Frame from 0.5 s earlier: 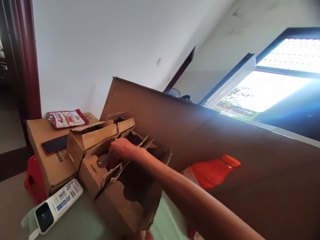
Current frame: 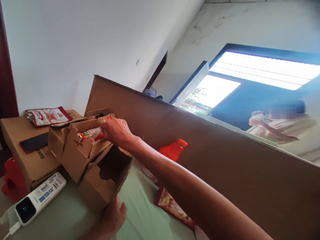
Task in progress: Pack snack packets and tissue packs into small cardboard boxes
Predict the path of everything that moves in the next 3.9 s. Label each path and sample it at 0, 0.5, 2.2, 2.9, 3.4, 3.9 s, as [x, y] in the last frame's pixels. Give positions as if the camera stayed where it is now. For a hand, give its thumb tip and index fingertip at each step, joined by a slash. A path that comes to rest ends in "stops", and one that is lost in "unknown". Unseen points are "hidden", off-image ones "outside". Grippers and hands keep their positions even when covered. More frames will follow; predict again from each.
clear rice cracker packet with red label: [93, 134] [90, 138] [189, 170] stops
open cardboard box with torn edges: [81, 151] [81, 151] [93, 153] [82, 155] [86, 150] [86, 150]
right hand: [104, 129]/[102, 132] [105, 127]/[102, 129] [82, 173]/[96, 168] [76, 149]/[83, 152] [108, 138]/[109, 136] [110, 124]/[111, 123]

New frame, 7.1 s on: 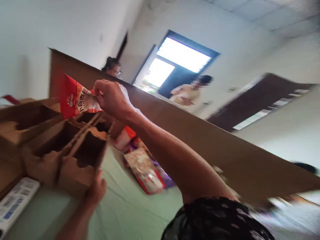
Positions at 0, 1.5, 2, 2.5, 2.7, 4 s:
small red and cream snack packet: [79, 98] hidden hidden hidden [156, 158] [156, 158]
red-edged nut snack packet: hidden hidden hidden [72, 98] [114, 94] [189, 173]
right hand: [100, 96]/[95, 96] [72, 108]/[71, 112] unknown

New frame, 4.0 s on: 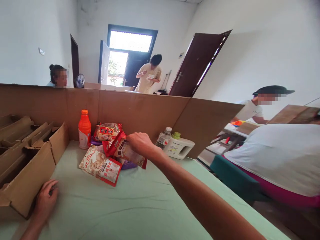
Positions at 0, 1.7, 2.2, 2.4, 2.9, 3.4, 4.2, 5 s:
red-edged nut snack packet: [129, 151] [121, 142] [121, 142] [121, 142] [134, 124] [111, 197] [100, 224] [109, 218]
long notched cardboard box: [25, 180] outside [99, 228] [103, 224] [111, 223] [111, 228] [111, 223] [115, 221]
left hand: [55, 187]/[58, 183] outside/[26, 227] unknown
right hand: [126, 143]/[127, 142] [132, 228]/[124, 217] [139, 185]/[134, 178] [134, 148]/[130, 140] [141, 133]/[143, 135] [131, 197]/[133, 208] [117, 228]/[115, 233] outside/[141, 202]

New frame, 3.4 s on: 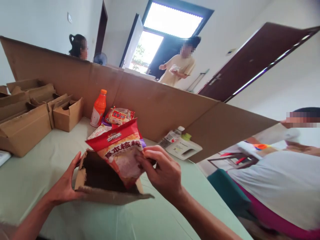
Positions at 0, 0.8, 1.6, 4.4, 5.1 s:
red-edged nut snack packet: [120, 152] [101, 174] [111, 169] hidden hidden
long notched cardboard box: [109, 179] [109, 178] [110, 181] [211, 172] [211, 172]
small notched cardboard box: [68, 113] [68, 113] [68, 113] [70, 133] [106, 181]
left hand: [89, 194]/[79, 152] [91, 193]/[84, 153] [90, 180]/[94, 163] [54, 143]/[54, 145] [62, 195]/[76, 181]
right hand: [136, 155]/[137, 160] [114, 179]/[111, 182] [145, 190]/[140, 164] [129, 187]/[126, 180] [132, 202]/[131, 183]

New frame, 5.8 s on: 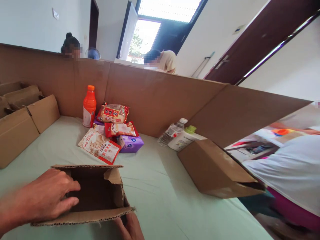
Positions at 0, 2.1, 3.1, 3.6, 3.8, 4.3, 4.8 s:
beige Three Squirrels nut pouch: [99, 145] [218, 203] outside outside outside outside [123, 210]
small notched cardboard box: [87, 195] [81, 198] stops
right hand: [116, 215]/[115, 194] [230, 210]/[208, 191] outside outside outside unknown

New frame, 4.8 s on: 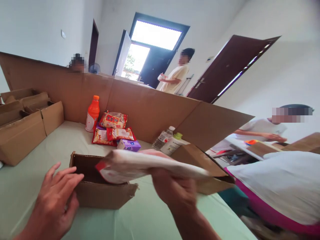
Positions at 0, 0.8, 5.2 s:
beige Three Squirrels nut pouch: [145, 167] [94, 184] hidden
small notched cardboard box: [102, 182] [107, 180] [219, 186]
open cardboard box with torn edges: [21, 137] [21, 137] [99, 156]
left hand: [71, 190]/[84, 178] [73, 190]/[86, 189] [75, 172]/[83, 165]
right hand: [146, 164]/[137, 159] [99, 184]/[98, 187] [157, 146]/[159, 141]

